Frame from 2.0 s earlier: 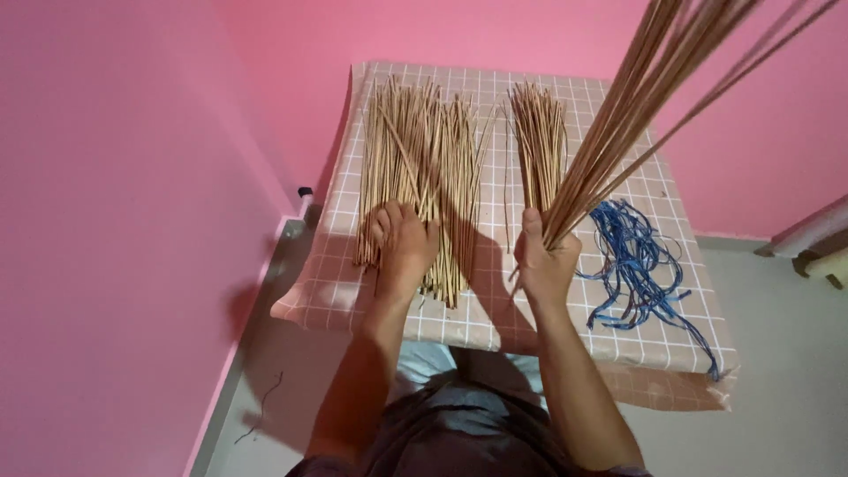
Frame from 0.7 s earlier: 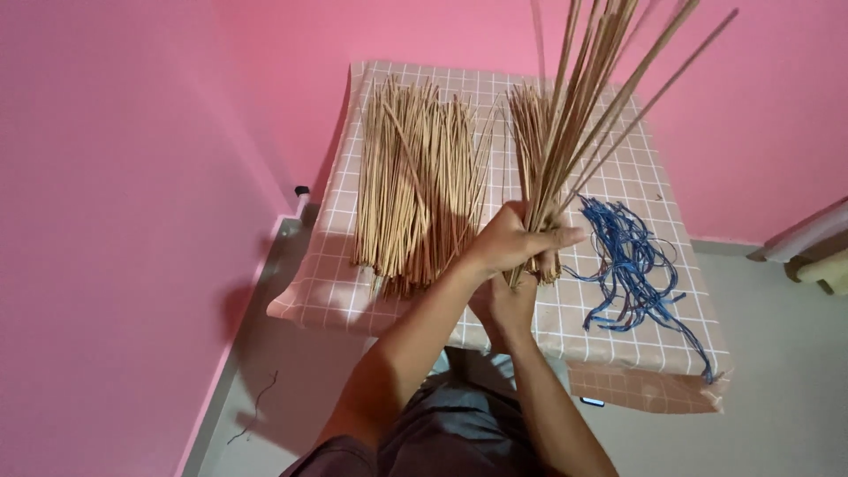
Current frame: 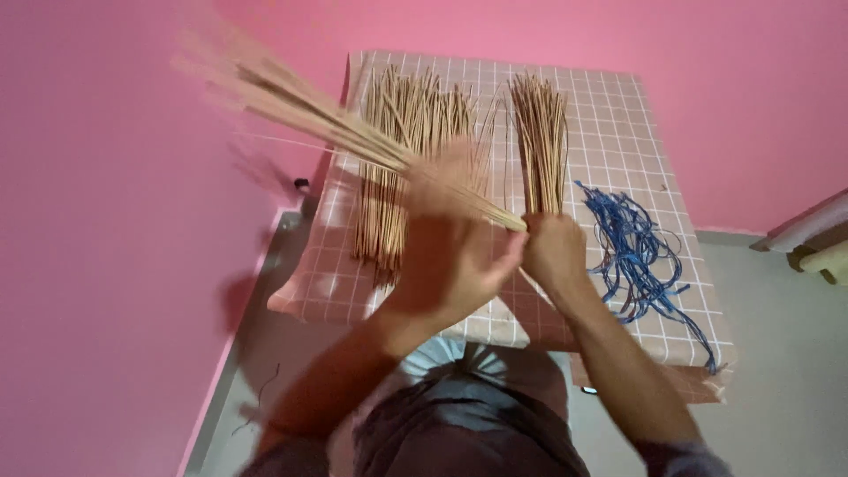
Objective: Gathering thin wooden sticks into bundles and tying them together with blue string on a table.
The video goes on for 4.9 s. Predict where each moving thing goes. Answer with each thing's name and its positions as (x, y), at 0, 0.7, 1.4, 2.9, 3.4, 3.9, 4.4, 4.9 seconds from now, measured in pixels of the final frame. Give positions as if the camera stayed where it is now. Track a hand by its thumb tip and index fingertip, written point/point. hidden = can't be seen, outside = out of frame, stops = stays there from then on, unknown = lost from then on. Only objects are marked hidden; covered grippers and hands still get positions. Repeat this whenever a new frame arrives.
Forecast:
bundle of thin wooden sticks: (378, 148) (371, 192) (381, 199) (380, 211) (401, 216) (401, 220) (398, 225) (376, 228)
piece of blue string: hidden hidden (583, 234) (569, 180) (535, 199) (544, 217) (506, 248) (514, 239)
left hand: (502, 239)/(483, 191) (473, 204)/(463, 198) (487, 213)/(473, 211) (477, 245)/(501, 201) (488, 227)/(504, 211) (480, 232)/(483, 236) (493, 238)/(484, 239) (493, 254)/(485, 263)
right hand: (515, 231)/(523, 231) (583, 274)/(580, 261) (591, 238)/(593, 230) (577, 186)/(577, 180) (563, 202)/(559, 200) (595, 219)/(596, 218) (536, 291)/(535, 296) (531, 208)/(529, 216)

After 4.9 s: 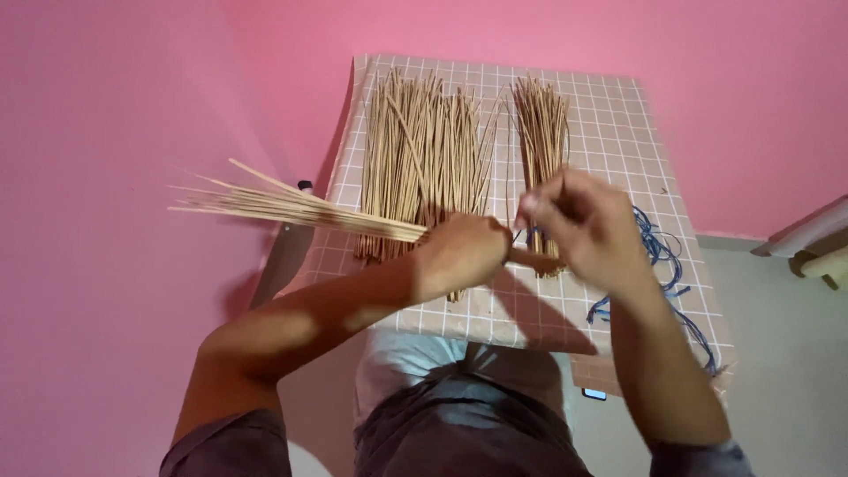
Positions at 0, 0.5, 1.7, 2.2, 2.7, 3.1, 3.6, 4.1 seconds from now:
bundle of thin wooden sticks: (378, 227) (408, 226) (555, 199) (513, 204) (500, 226) (496, 229) (496, 223) (491, 218)
piece of blue string: (515, 238) (523, 239) (578, 229) (521, 250) (489, 274) (493, 282) (497, 288) (511, 291)
left hand: (494, 253)/(486, 262) (504, 234)/(499, 243) (567, 239)/(592, 206) (517, 237)/(468, 179) (484, 261)/(462, 219) (480, 259)/(484, 259) (497, 253)/(510, 260) (515, 269)/(525, 246)
right hand: (532, 207)/(530, 215) (539, 265)/(533, 262) (605, 246)/(610, 238) (547, 261)/(545, 260) (511, 287)/(506, 281) (508, 299)/(496, 289) (518, 298)/(510, 284) (526, 284)/(524, 273)

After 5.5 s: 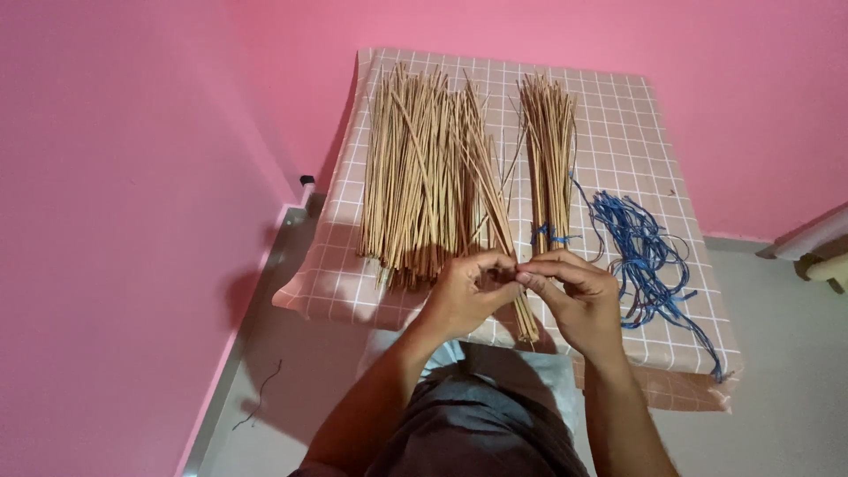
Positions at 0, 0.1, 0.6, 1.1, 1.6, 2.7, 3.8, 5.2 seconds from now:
bundle of thin wooden sticks: (494, 212) (495, 212) (495, 210) (493, 214) (492, 206) (492, 206) (547, 158) (533, 168)
piece of blue string: (517, 281) (517, 281) (507, 279) (506, 286) (502, 278) (501, 272) hidden (526, 234)
bunch of thin wooden sticks: hidden hidden hidden hidden hidden hidden (465, 185) (461, 104)
left hand: (517, 290)/(519, 283) (521, 285)/(521, 279) (493, 276)/(494, 272) (494, 283)/(496, 278) (499, 271)/(498, 274) (490, 278)/(485, 278) (485, 196)/(476, 182) (479, 126)/(473, 117)
right hand: (524, 280)/(519, 266) (525, 278)/(521, 262) (517, 282)/(521, 267) (517, 286)/(512, 279) (518, 275)/(504, 259) (517, 252)/(510, 253) (523, 224)/(528, 197) (515, 180)/(525, 158)

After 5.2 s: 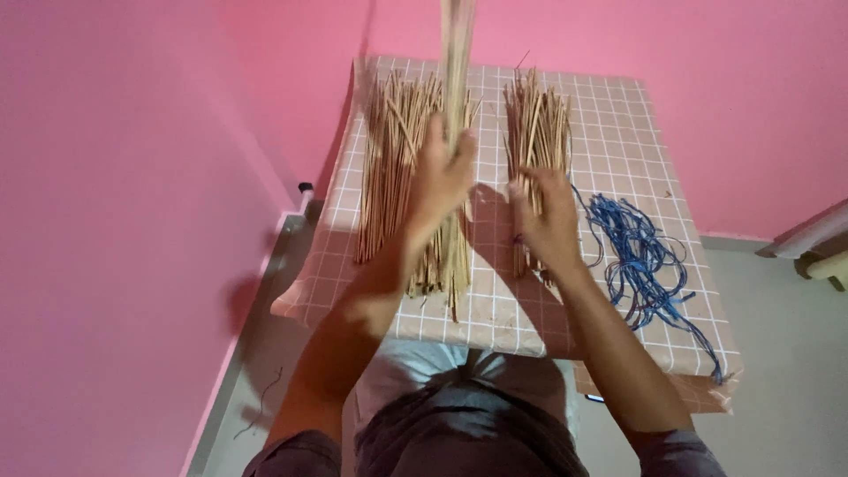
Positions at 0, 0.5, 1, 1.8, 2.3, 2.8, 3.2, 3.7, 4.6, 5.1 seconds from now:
bunch of thin wooden sticks: (454, 113) (631, 128) (566, 139) (483, 161) (465, 165) (460, 173) (461, 171) (472, 170) (456, 177) (461, 179)
left hand: (473, 134)/(467, 125) (544, 273)/(535, 262) (520, 281)/(519, 270) (493, 277)/(494, 279) (485, 270)/(475, 256) (481, 271)/(488, 272) (482, 274)/(485, 278) (482, 277)/(480, 261) (477, 278)/(484, 274) (486, 279)/(486, 272)
right hand: (509, 187)/(519, 165) (544, 173)/(548, 211) (503, 193)/(515, 236) (509, 266)/(504, 260) (555, 242)/(535, 235) (508, 252)/(501, 266) (544, 244)/(530, 256) (515, 254)/(503, 260) (513, 256)/(500, 264) (503, 263)/(496, 260)

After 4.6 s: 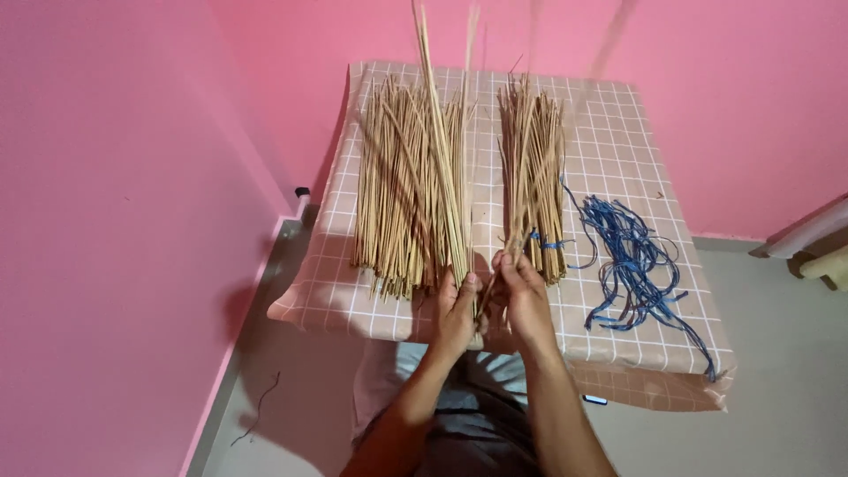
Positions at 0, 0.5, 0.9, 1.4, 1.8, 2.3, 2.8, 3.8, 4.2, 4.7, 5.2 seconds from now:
bunch of thin wooden sticks: (449, 179) (454, 180) (449, 181) (452, 181) (445, 180) (442, 178) (464, 179) (546, 160) (583, 157) (544, 160) (579, 149)
left hand: (471, 278)/(479, 275) (480, 279)/(480, 272) (472, 274)/(469, 259) (477, 281)/(464, 263) (472, 278)/(465, 259) (469, 274)/(470, 275) (483, 286)/(458, 263) (478, 282)/(477, 266) (469, 275)/(479, 273) (484, 284)/(467, 260) (465, 279)/(473, 284)
right hand: (506, 255)/(494, 264) (497, 263)/(490, 260) (502, 257)/(494, 260) (493, 264)/(484, 267) (497, 262)/(488, 264) (527, 248)/(521, 277) (491, 267)/(484, 267) (489, 264)/(481, 264) (524, 250)/(507, 264) (488, 265)/(481, 264) (520, 251)/(509, 265)

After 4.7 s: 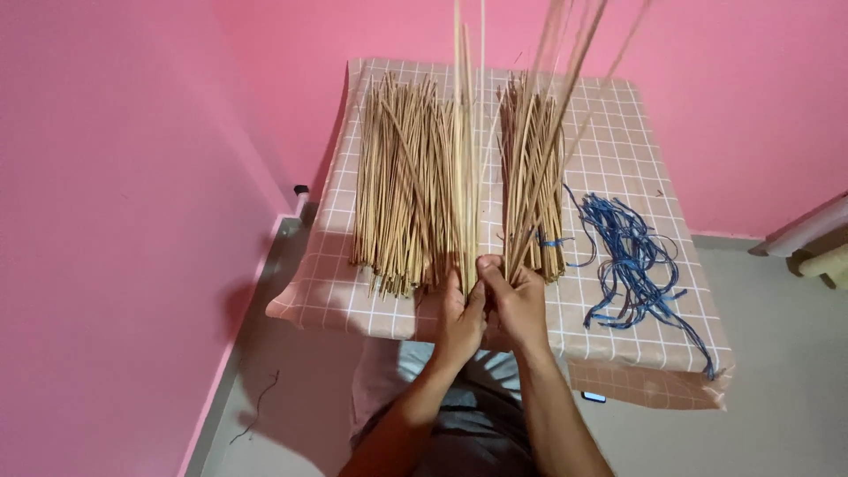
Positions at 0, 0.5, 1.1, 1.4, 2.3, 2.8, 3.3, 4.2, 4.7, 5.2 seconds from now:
bunch of thin wooden sticks: (543, 159) (579, 148) (537, 148) (573, 148) (546, 149) (551, 155) (556, 150) (566, 124) (562, 127) (574, 115)
left hand: (483, 283)/(466, 259) (464, 278)/(472, 282) (475, 284)/(479, 274) (467, 276)/(478, 285) (472, 282)/(478, 276) (479, 286)/(480, 281) (466, 275)/(478, 280) (474, 243)/(482, 248) (487, 252)/(493, 269) (470, 245)/(487, 255)
right hand: (487, 264)/(480, 263) (519, 250)/(509, 264) (496, 264)/(487, 272) (517, 255)/(503, 264) (505, 259)/(496, 268) (498, 262)/(490, 265) (510, 254)/(495, 265) (519, 222)/(505, 236) (498, 237)/(492, 235) (520, 227)/(508, 237)

